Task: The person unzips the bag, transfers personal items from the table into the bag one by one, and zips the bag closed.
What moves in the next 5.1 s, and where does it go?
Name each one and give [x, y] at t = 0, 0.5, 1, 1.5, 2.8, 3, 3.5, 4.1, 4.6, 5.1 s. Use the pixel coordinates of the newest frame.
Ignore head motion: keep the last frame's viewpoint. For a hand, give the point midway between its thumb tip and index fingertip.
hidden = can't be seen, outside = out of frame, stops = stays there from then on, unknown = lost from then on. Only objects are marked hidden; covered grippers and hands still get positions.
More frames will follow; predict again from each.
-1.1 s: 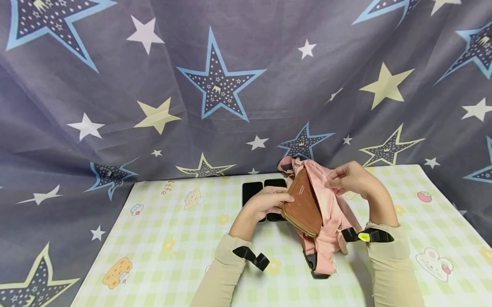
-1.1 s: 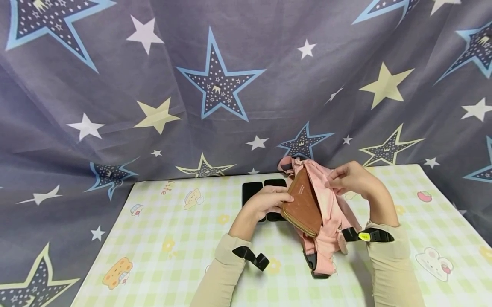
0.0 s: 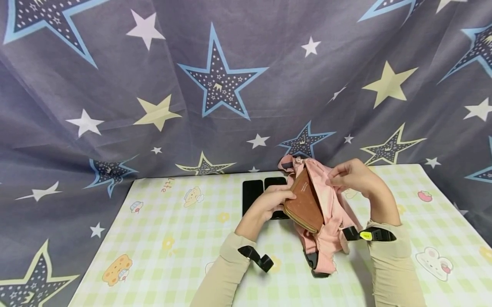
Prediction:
brown leather wallet: [304, 203] [305, 202] [305, 199] [304, 198] [310, 194] [310, 195] [310, 195] [312, 192] stops
left hand: [290, 192] [292, 195] [291, 199] [289, 194] [305, 200] [305, 201] [307, 203] [311, 200] [308, 207] [307, 202]

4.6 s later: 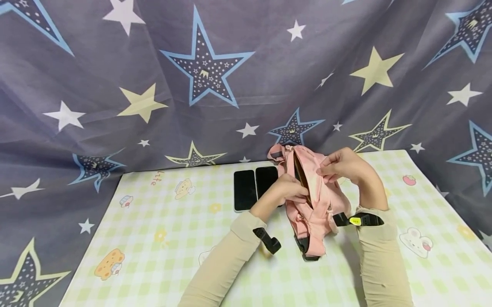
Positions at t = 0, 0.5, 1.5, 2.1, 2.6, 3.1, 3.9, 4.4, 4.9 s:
pink waist bag: [317, 198] [317, 197] [316, 197] [315, 196] [315, 196] [314, 194] [313, 193] [317, 194] [328, 187]
left hand: [299, 193] [297, 189] [294, 189] [290, 188] [295, 219] [295, 228] [298, 224] [302, 229] [298, 221]
right hand: [311, 171] [312, 171] [311, 173] [311, 171] [312, 145] [295, 143] [288, 157] [296, 153] [309, 141]

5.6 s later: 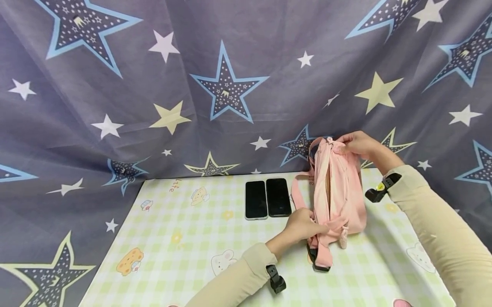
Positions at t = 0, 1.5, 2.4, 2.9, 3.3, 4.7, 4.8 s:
pink waist bag: [337, 193] [329, 187] [331, 188] [332, 187] [331, 188] [326, 184] [327, 184]
left hand: [313, 228] [283, 178] [287, 172] [288, 171] [290, 173] [363, 171] [366, 172]
right hand: [324, 150] [361, 172] [366, 174] [368, 168] stops

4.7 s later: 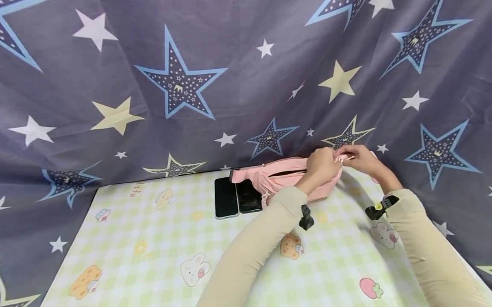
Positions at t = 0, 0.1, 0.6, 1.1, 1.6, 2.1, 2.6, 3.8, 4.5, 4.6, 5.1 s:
left hand: [330, 162] [332, 162] [331, 161] [331, 161] [328, 162] [316, 165] [310, 166] [295, 164] [273, 164] [272, 164] [263, 163]

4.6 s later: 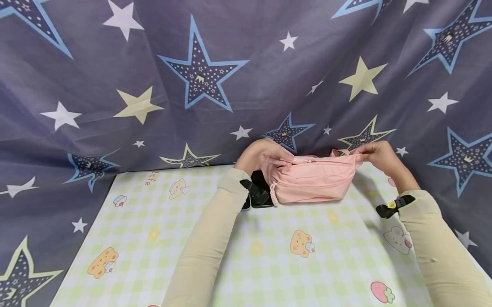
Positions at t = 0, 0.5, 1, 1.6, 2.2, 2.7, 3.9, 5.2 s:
pink waist bag: [314, 179] [314, 178] [313, 178] [312, 179] [312, 178] [312, 178] [312, 177] [315, 167]
left hand: [286, 160] [277, 159] [266, 157] [256, 160] [251, 163] [248, 166] [256, 172] [267, 165]
right hand: [346, 156] [347, 157] [347, 157] [347, 157] [347, 158] [346, 158] [346, 157] [348, 143]

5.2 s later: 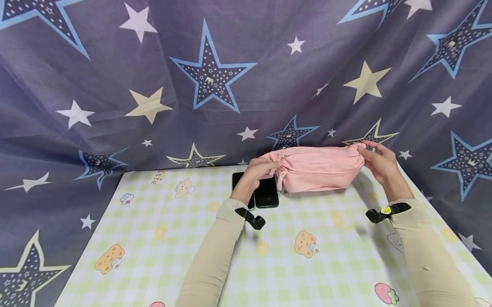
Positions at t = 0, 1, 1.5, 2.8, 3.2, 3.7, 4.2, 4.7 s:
right hand: [352, 146] [348, 150] [347, 151] [352, 151] [353, 151] [345, 138] [278, 177] [273, 182]

